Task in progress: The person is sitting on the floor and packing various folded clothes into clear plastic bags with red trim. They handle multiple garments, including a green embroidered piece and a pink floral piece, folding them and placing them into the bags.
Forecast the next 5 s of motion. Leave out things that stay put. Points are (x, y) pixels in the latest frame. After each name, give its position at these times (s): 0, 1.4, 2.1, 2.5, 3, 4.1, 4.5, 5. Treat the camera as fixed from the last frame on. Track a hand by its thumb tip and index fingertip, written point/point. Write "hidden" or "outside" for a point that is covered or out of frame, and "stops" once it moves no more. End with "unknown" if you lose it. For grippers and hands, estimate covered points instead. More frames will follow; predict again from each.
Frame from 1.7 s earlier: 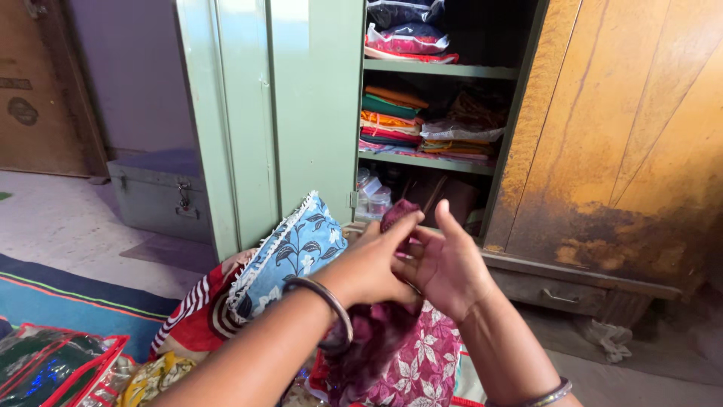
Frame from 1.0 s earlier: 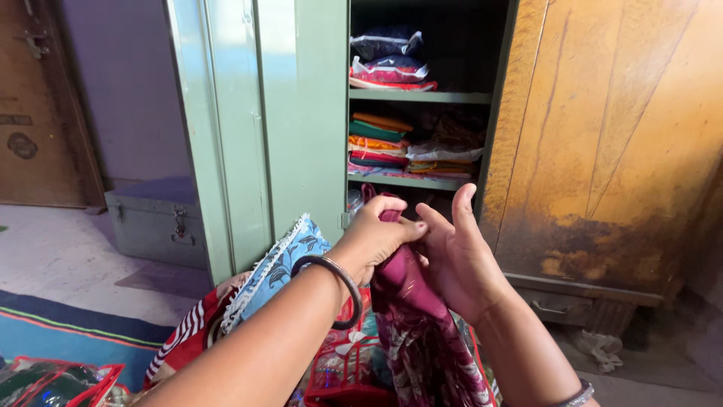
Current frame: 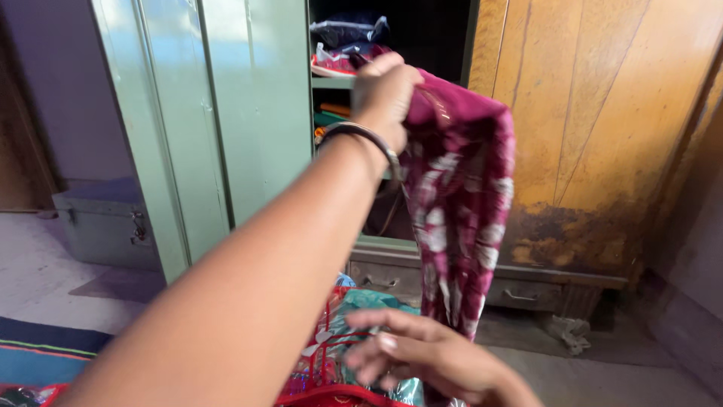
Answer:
magenta floral garment: (458, 198) (300, 340) (301, 339) (382, 301) (325, 332) (329, 348) (329, 341) (335, 340)
left hand: (421, 71)/(408, 74) (195, 320)/(202, 296) (190, 335)/(198, 306) (282, 302)/(287, 277) (276, 315)/(284, 305) (287, 349)/(287, 323) (292, 337)/(279, 327) (287, 329)/(288, 333)
right hand: (383, 343)/(352, 327) (419, 327)/(417, 324) (407, 286)/(408, 292) (468, 215)/(472, 215) (316, 283)/(328, 291) (324, 317)/(333, 295) (362, 319)/(382, 295) (387, 317)/(395, 314)

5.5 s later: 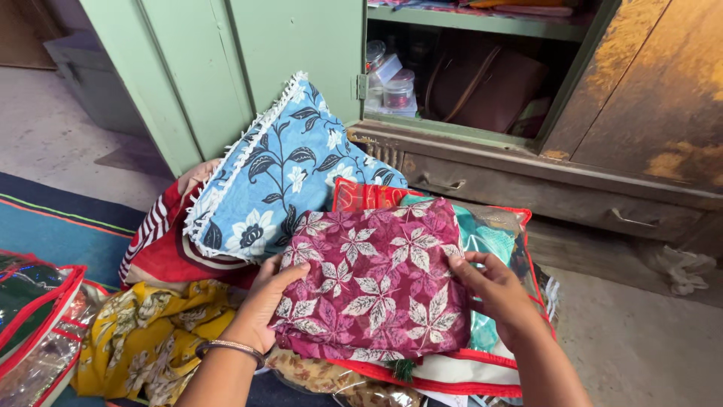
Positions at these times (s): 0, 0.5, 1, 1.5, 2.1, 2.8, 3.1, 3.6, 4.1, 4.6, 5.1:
magenta floral garment: (373, 283) (391, 258) (404, 267) (406, 272) (398, 272) (373, 275) (225, 229) (267, 289) (280, 302) (236, 319) outside
left hand: (308, 265)/(300, 250) (307, 241)/(313, 197) (349, 233)/(339, 206) (396, 245)/(384, 213) (314, 240)/(314, 218) (234, 257)/(262, 246) (224, 270)/(265, 260) (223, 263)/(262, 244) (200, 260)/(249, 239) (199, 242)/(205, 218) outside
right hand: (457, 262)/(459, 261) (483, 242)/(477, 227) (482, 235)/(499, 212) (423, 250)/(438, 217) (464, 260)/(479, 248) (417, 240)/(413, 227) (211, 132)/(217, 124) (303, 221)/(297, 220) (327, 258)/(324, 256) (107, 321)/(230, 246) outside

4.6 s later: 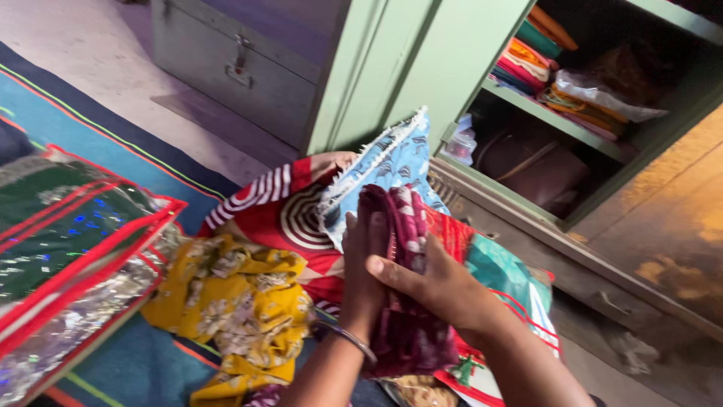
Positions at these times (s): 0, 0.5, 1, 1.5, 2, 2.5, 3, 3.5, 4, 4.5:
magenta floral garment: (407, 288) (389, 335) hidden outside (63, 290) (91, 289) (22, 294) outside outside outside
red-trimmed clear bag with green garment: (56, 232) (56, 232) (56, 232) (56, 232) (56, 232) outside outside outside outside outside
left hand: (379, 224)/(363, 204) (357, 206)/(322, 164) (334, 203)/(346, 165) (44, 212)/(86, 149) outside/(17, 299) outside/(8, 265) outside outside outside outside
right hand: (380, 263)/(409, 235) (359, 330)/(355, 213) outside/(329, 269) (225, 309)/(228, 271) (152, 252)/(150, 253) (150, 272)/(154, 278) (72, 271)/(59, 274) (6, 239)/outside outside outside

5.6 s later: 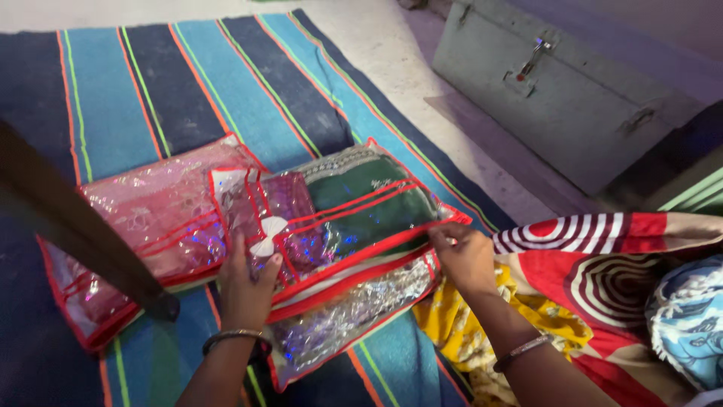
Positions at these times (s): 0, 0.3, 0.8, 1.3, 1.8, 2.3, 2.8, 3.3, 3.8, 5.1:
magenta floral garment: (282, 224) (279, 223) (282, 208) (275, 215) (268, 216) (290, 231) stops
red-trimmed clear bag with orange garment: (345, 311) (345, 311) (354, 289) (367, 278) outside hidden hidden hidden outside outside
left hand: (277, 257)/(243, 237) (272, 248)/(259, 255) (267, 237)/(271, 232) (272, 234)/(264, 227) (282, 244)/(278, 246) outside/(718, 354) outside outside outside outside
right hand: (432, 233)/(436, 228) (439, 219)/(448, 221) (429, 246)/(441, 245) (456, 219)/(453, 209) (648, 170)/(649, 161) outside unknown

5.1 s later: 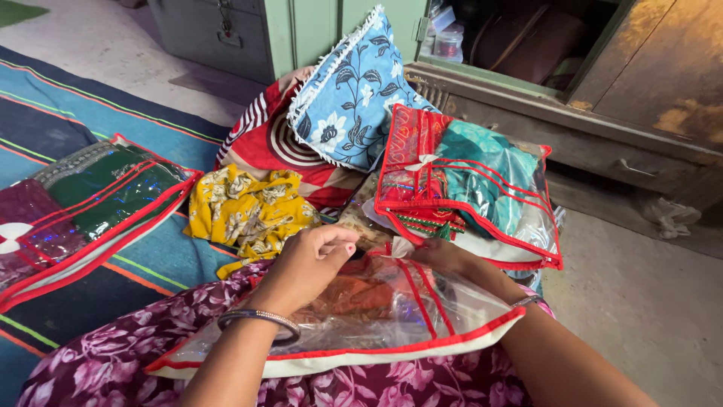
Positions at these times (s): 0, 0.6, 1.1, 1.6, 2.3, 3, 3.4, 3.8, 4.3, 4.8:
red-trimmed clear bag with orange garment: (356, 311) (387, 277) (339, 302) (339, 272) (354, 233) (346, 286) (236, 299) (245, 298) (254, 264) (383, 155)
left hand: (352, 248)/(356, 239) (397, 220)/(401, 219) (342, 259)/(370, 243) (335, 218)/(349, 210) (338, 172)/(338, 163) (217, 248)/(224, 290) (212, 246)/(232, 260) (221, 251)/(222, 252) (200, 203)/(191, 204) outside
right hand: (410, 254)/(410, 251) (494, 201)/(483, 198) (373, 257)/(367, 269) (384, 244)/(400, 253) (392, 182)/(393, 196) (219, 285)/(231, 271) (218, 282)/(224, 257) (225, 284)/(235, 248) (312, 290)/(310, 239) (480, 147)/(473, 121)

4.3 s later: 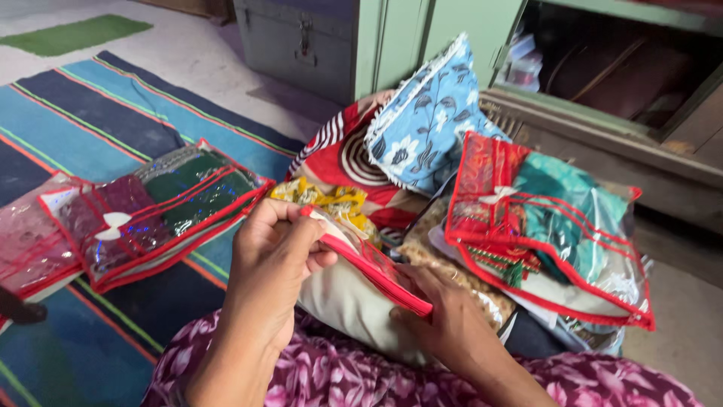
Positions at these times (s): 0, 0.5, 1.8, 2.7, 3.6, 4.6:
red-trimmed clear bag with orange garment: (352, 283) (501, 196) (556, 186) (542, 177) (534, 187) (539, 179)
left hand: (318, 221)/(310, 221) (473, 22)/(466, 26) (454, 178)/(451, 177) (430, 171)/(425, 167) (583, 227)/(588, 223) (614, 257)/(607, 255)
right hand: (397, 315)/(400, 264) (591, 194)/(585, 166) (598, 223)/(602, 195) (561, 217)/(556, 194) (600, 254)/(589, 265) (632, 251)/(623, 245)

